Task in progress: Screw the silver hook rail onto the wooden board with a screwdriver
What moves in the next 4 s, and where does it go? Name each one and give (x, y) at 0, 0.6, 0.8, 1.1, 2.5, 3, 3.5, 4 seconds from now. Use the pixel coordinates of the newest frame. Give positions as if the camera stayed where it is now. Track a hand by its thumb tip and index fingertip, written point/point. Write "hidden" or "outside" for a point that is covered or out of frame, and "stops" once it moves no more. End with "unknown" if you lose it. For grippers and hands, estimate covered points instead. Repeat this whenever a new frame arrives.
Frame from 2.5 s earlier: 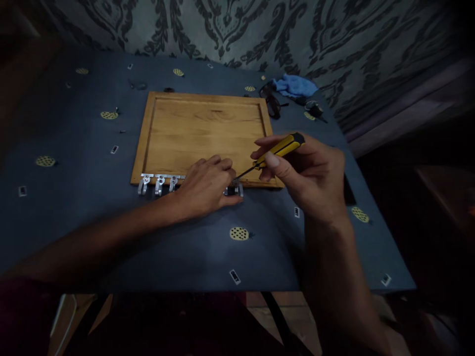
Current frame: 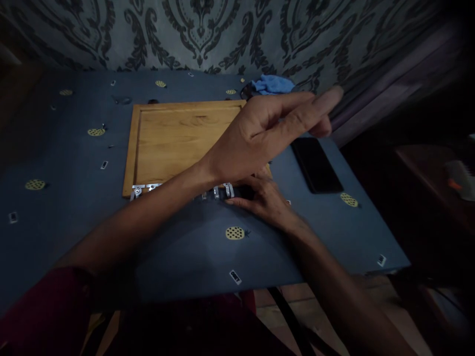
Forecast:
yellow and black screwdriver: hidden hidden (153, 153) (160, 176) (184, 157) (175, 150) (186, 159) (223, 142)

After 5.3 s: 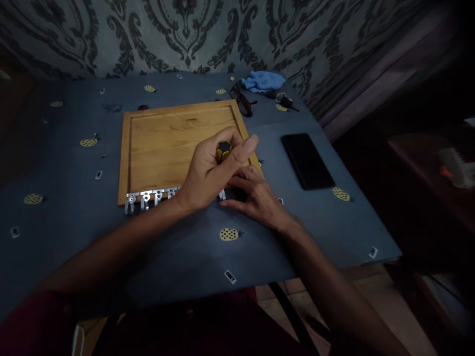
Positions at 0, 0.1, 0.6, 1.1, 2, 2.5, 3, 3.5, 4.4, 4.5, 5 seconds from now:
yellow and black screwdriver: (223, 153) (227, 153) (244, 151) (244, 159) hidden hidden (234, 153) (227, 171) hidden hidden hidden
left hand: (258, 137)/(236, 163) (275, 130)/(234, 169) (303, 147)/(250, 175) (293, 149)/(301, 173) (266, 99)/(257, 132) (286, 104)/(265, 135) (280, 104)/(265, 136) (278, 118)/(271, 145) (280, 98)/(264, 131) (272, 96)/(260, 128) (307, 123)/(282, 140)

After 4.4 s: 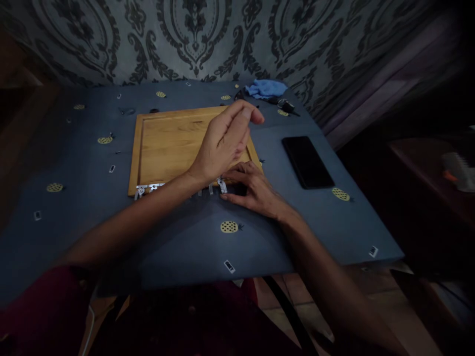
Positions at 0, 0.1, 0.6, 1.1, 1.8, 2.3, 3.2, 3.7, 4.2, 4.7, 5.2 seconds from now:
yellow and black screwdriver: hidden hidden hidden (228, 164) (180, 151) (180, 155) (185, 151) (193, 148) (189, 164) (187, 175) (186, 175)
left hand: (272, 97)/(261, 125) (266, 95)/(257, 123) (296, 118)/(277, 135) (264, 139)/(281, 140) (170, 115)/(173, 121) (172, 140)/(170, 134) (184, 151)/(180, 141) (190, 142)/(192, 129) unknown

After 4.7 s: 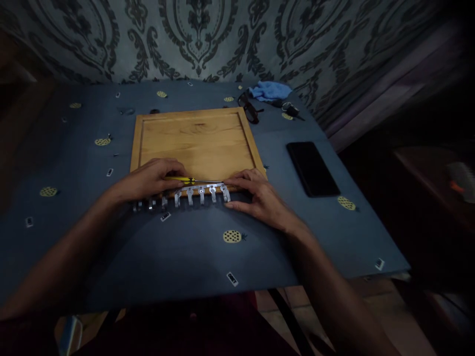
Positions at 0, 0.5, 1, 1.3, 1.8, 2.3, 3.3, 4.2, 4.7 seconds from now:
yellow and black screwdriver: (189, 181) (188, 181) (194, 157) (207, 150) (217, 157) (224, 160) stops
left hand: (186, 183)/(189, 180) (183, 185)/(184, 183) (202, 154)/(193, 148) (220, 140)/(213, 143) (228, 155)/(223, 155) (235, 161)/(233, 158) (246, 169)/(230, 159) (237, 164)/(237, 159) (240, 166)/(234, 159)

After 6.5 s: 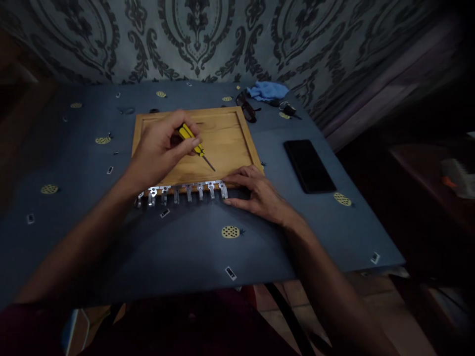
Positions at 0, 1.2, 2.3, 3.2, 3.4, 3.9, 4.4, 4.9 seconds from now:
yellow and black screwdriver: (195, 145) (179, 165) stops
small metal screw: (110, 133) (95, 136) (111, 139) (225, 174) (225, 175) (226, 178) stops
left hand: (207, 141)/(199, 137) (107, 136)/(99, 130) (110, 139)/(107, 140) (221, 178)/(223, 182) (221, 182)/(223, 184) (221, 183)/(222, 186) (220, 184)/(222, 188) (222, 182)/(225, 185)

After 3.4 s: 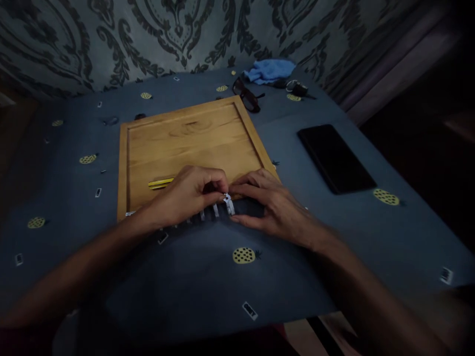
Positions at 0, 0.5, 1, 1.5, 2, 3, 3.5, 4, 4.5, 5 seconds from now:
left hand: (224, 196)/(226, 199) (224, 197)/(226, 201) (223, 197)/(226, 203) (224, 196)/(229, 199) (233, 216)/(234, 185) (232, 214)/(225, 176) (232, 213)/(226, 180) (232, 213)/(224, 183) (232, 213)/(224, 183) (232, 213)/(225, 192)
right hand: (227, 216)/(223, 195) (229, 217)/(222, 194) (229, 218)/(224, 196) (228, 219)/(223, 195) (228, 217)/(224, 195) (234, 205)/(220, 197) (227, 205)/(222, 196) (228, 202)/(223, 195) (217, 162)/(213, 157) (170, 183)/(166, 182)

